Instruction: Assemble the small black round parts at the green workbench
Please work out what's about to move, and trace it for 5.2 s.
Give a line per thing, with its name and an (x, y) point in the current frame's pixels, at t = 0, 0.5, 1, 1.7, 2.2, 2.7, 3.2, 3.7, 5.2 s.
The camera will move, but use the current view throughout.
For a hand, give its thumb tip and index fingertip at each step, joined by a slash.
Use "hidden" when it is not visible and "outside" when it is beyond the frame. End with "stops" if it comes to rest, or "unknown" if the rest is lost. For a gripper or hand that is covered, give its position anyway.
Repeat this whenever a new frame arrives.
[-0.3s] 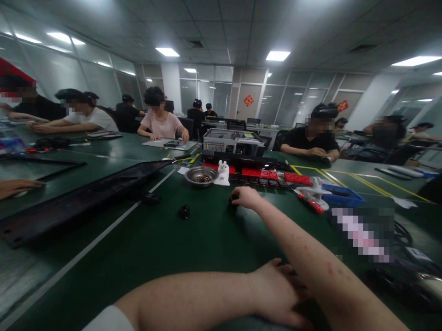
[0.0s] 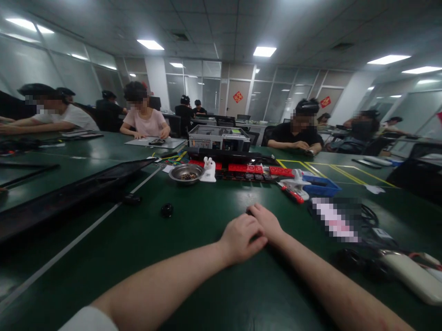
black round plastic part: (249, 212) (251, 225) (247, 218) (247, 212) (249, 221) (240, 218) (243, 218) (237, 209) (242, 214)
left hand: (267, 239)/(263, 235) (255, 224)/(247, 213) (245, 210)/(245, 215) (241, 207)/(245, 210) (249, 218)/(247, 207) (235, 205)/(239, 216) (242, 209)/(242, 216) (241, 209)/(239, 207) (245, 210)/(243, 213)
right hand: (247, 217)/(248, 214) (253, 211)/(251, 227) (250, 210)/(247, 221) (246, 212)/(248, 215) (251, 211)/(247, 227) (243, 227)/(243, 208) (245, 223)/(245, 216) (253, 212)/(249, 210) (248, 223)/(249, 205)

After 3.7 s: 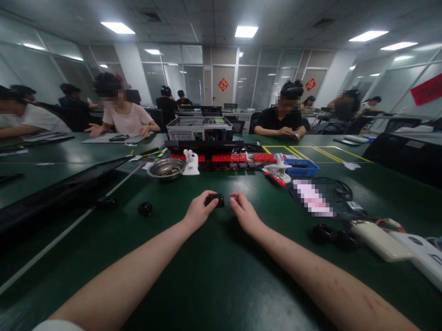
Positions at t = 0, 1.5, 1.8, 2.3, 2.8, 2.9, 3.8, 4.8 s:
black round plastic part: (215, 200) (220, 204) (219, 205) (220, 203) (223, 206) stops
left hand: (218, 199)/(218, 197) (223, 200)/(223, 202) (224, 213)/(223, 198) (225, 207)/(223, 200) (227, 214)/(226, 198) stops
right hand: (230, 201)/(228, 199) (226, 212)/(226, 194) (234, 198)/(231, 210) (227, 208)/(227, 201) (238, 194)/(232, 203) (235, 196)/(230, 210) (233, 199)/(231, 210) (231, 202)/(230, 210)

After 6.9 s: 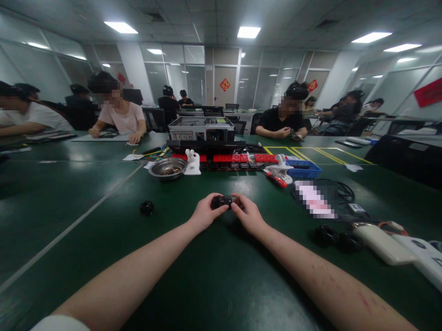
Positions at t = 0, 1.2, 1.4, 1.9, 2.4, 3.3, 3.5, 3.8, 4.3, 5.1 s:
left hand: (228, 207)/(225, 198) (227, 214)/(228, 198) (228, 215)/(229, 198) (227, 205)/(225, 196) (229, 216)/(228, 199) (230, 215)/(230, 199) (230, 213)/(229, 198) (228, 205)/(226, 198) (228, 212)/(227, 197) (229, 214)/(228, 199)
right hand: (232, 204)/(231, 198) (234, 200)/(235, 216) (232, 202)/(231, 211) (229, 210)/(231, 194) (233, 200)/(233, 212) (235, 198)/(234, 213) (235, 199)/(233, 211) (231, 207)/(228, 198) (234, 200)/(234, 214) (235, 199)/(235, 215)

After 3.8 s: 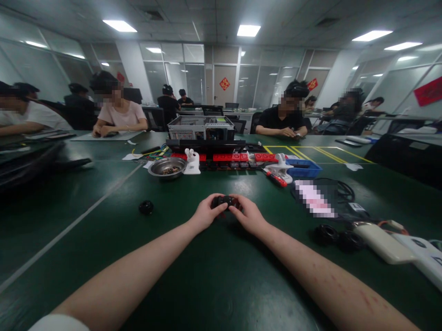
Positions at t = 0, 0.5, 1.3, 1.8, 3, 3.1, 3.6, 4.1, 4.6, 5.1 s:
left hand: (227, 205)/(226, 197) (228, 212)/(227, 197) (229, 214)/(228, 198) (225, 202)/(224, 197) (231, 214)/(229, 199) (231, 216)/(230, 199) (223, 199)/(226, 199) (227, 208)/(225, 198) (226, 203)/(225, 198) (229, 208)/(228, 199)
right hand: (230, 207)/(228, 198) (234, 199)/(233, 214) (234, 199)/(235, 215) (229, 210)/(229, 198) (237, 197)/(234, 205) (236, 197)/(235, 211) (228, 213)/(229, 200) (232, 200)/(233, 214) (231, 205)/(230, 200) (231, 204)/(232, 206)

